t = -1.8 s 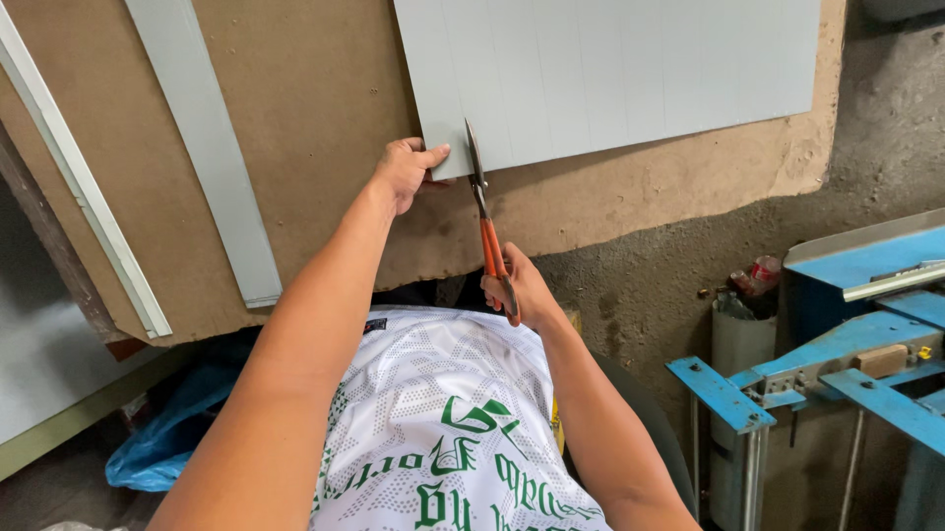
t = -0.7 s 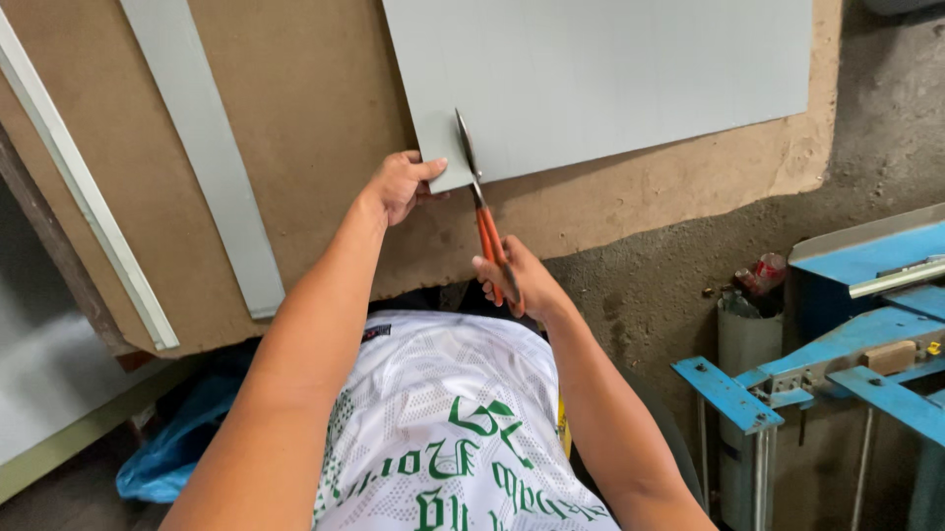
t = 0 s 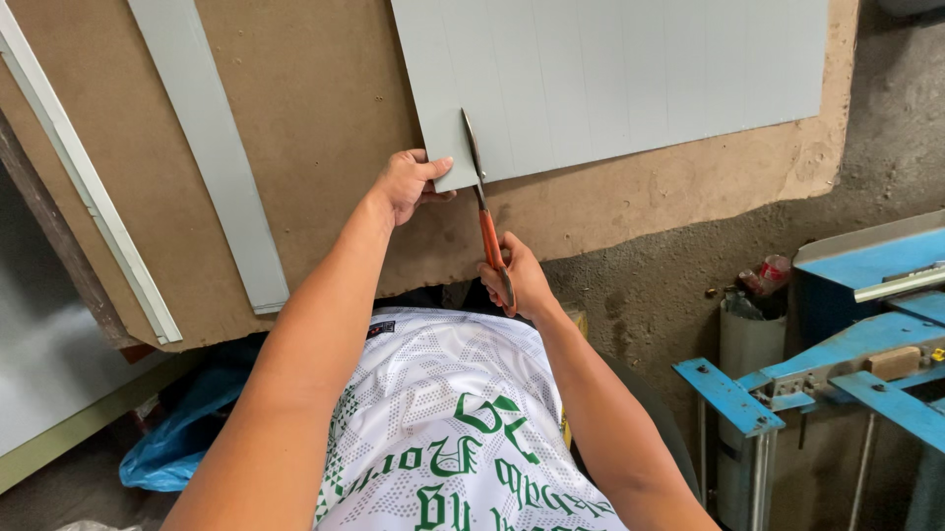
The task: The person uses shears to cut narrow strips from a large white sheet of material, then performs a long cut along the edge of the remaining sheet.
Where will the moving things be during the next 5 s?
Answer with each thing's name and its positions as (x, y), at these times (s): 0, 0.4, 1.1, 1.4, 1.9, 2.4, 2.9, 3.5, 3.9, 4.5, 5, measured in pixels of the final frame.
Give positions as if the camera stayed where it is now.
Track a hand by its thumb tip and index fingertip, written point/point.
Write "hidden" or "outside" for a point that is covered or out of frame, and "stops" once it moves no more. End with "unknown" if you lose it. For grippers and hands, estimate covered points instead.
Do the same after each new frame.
orange-handled shears: (484, 212) (478, 190) (477, 193) (476, 186) (471, 166) (468, 154) (462, 151) (460, 155) (460, 137) (456, 145) (453, 130)
large white sheet: (617, 77) (609, 67) (608, 60) (606, 52) (605, 52) (606, 53) (600, 52) (602, 43) (608, 40) (593, 34) outside
left hand: (449, 159)/(453, 164) (447, 166)/(455, 169) (443, 164)/(451, 168) (444, 163)/(452, 169) (440, 167)/(449, 170) (441, 177)/(451, 185) (436, 175)/(447, 180) (435, 176)/(446, 184) (436, 184)/(447, 191) (430, 189)/(445, 196) (436, 202)/(450, 211)
right hand: (479, 267)/(491, 258) (469, 237)/(484, 225) (473, 251)/(479, 237) (465, 230)/(490, 214) (469, 228)/(479, 219) (456, 204)/(471, 203) (460, 211)/(474, 207) (456, 215)/(472, 205) (463, 185)/(467, 178) (453, 197)/(464, 188) (455, 177)/(466, 166)

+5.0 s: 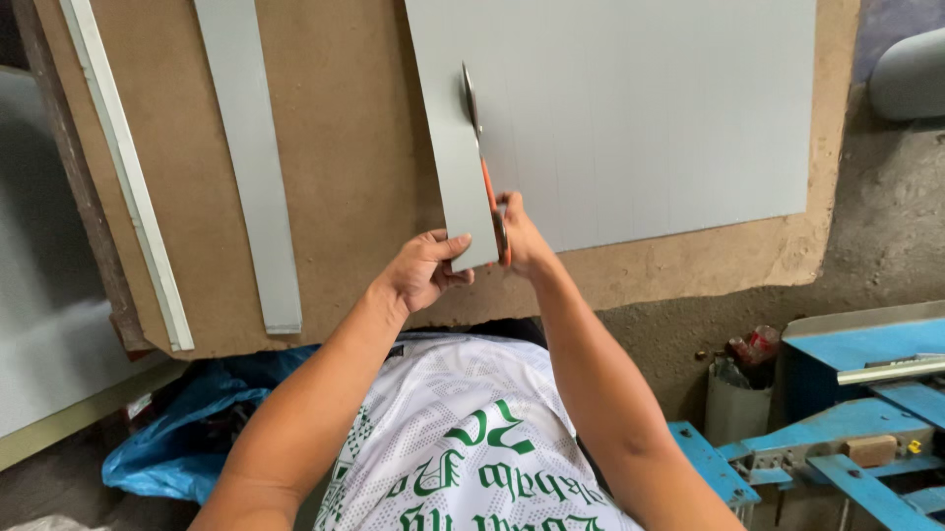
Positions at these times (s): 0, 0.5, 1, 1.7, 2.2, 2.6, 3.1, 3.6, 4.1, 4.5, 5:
orange-handled shears: (484, 165) (485, 164) (480, 137) (482, 134) (476, 124) (476, 90) (473, 105) (459, 80) (455, 78) (453, 65) (449, 48)
narrow white strip: (447, 130) (450, 128) (443, 121) (445, 122) (438, 115) (441, 112) (437, 110) (429, 115) (432, 127) (426, 120) (428, 128)
left hand: (464, 232)/(475, 241) (461, 226)/(475, 237) (456, 227)/(467, 236) (463, 243)/(474, 249) (457, 239)/(470, 248) (464, 259)/(474, 268) (455, 257)/(466, 264) (456, 271)/(465, 281) (456, 292)/(468, 302) (456, 290)/(463, 303) (468, 313)/(481, 319)
right hand: (481, 209)/(492, 199) (473, 218)/(488, 202) (471, 186)/(491, 170) (475, 180)/(493, 162) (464, 169)/(479, 157) (471, 144)/(496, 130) (464, 155)/(482, 141) (453, 129)/(476, 117) (456, 123)/(477, 114) (451, 124)/(471, 104) (449, 96)/(471, 85)

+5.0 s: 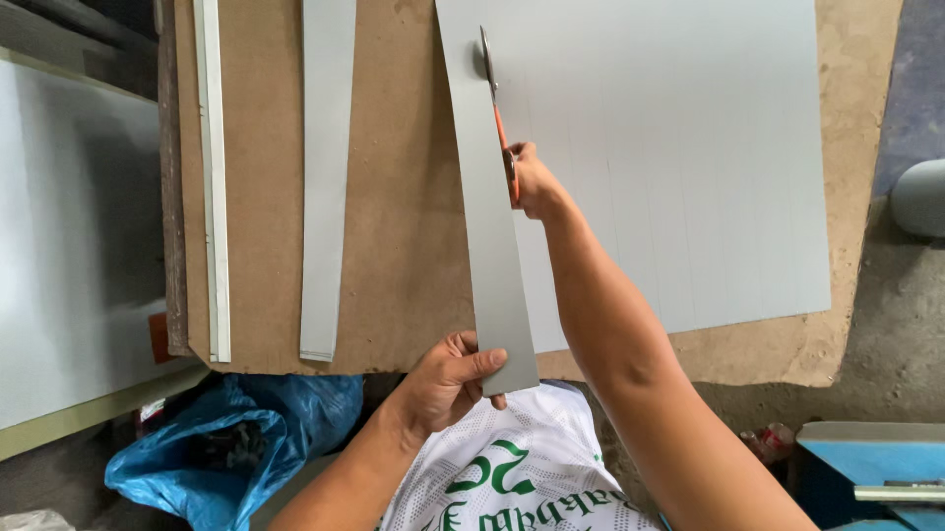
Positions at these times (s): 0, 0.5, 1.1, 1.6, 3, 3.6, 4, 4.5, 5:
orange-handled shears: (499, 119) (498, 122) (494, 111) (485, 92) (497, 277) (487, 302) stops
narrow white strip: (487, 186) (479, 189) (479, 200) (478, 226) (416, 254) (355, 204) (330, 204) (325, 188) (330, 178)
left hand: (499, 349)/(509, 357) (493, 354)/(505, 362) (494, 373)/(508, 379) (500, 401)/(512, 407) (403, 393)/(402, 381) (372, 338)/(322, 325) (350, 330)/(304, 327) (347, 319)/(300, 317) (351, 318)/(305, 310)
right hand: (494, 159)/(513, 152) (492, 169)/(508, 160) (492, 146)/(498, 143) (479, 130)/(495, 122) (504, 323)/(513, 310) (503, 347)/(514, 333) (494, 346)/(507, 334) stops

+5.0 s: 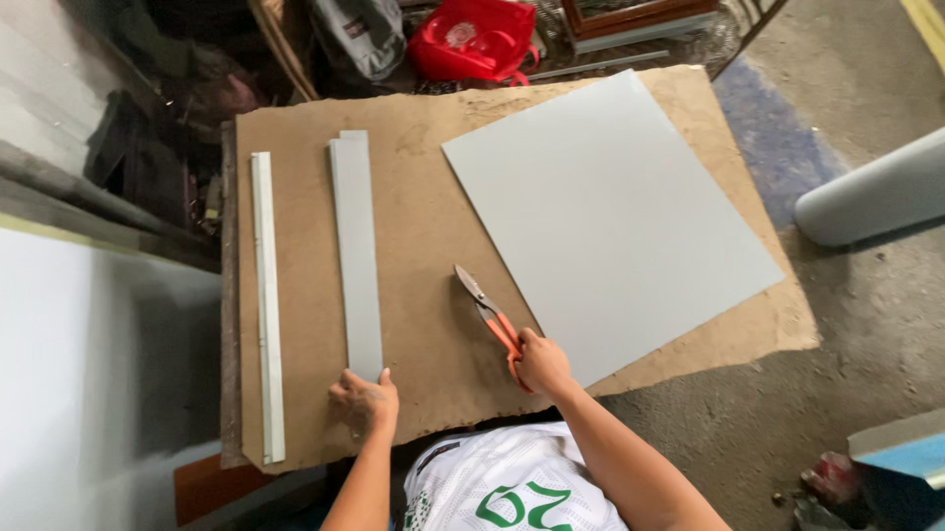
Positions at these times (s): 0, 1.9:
orange-handled shears: (493, 320) (580, 323)
narrow white strip: (359, 254) (316, 230)
right hand: (514, 354)/(520, 343) (593, 362)/(600, 354)

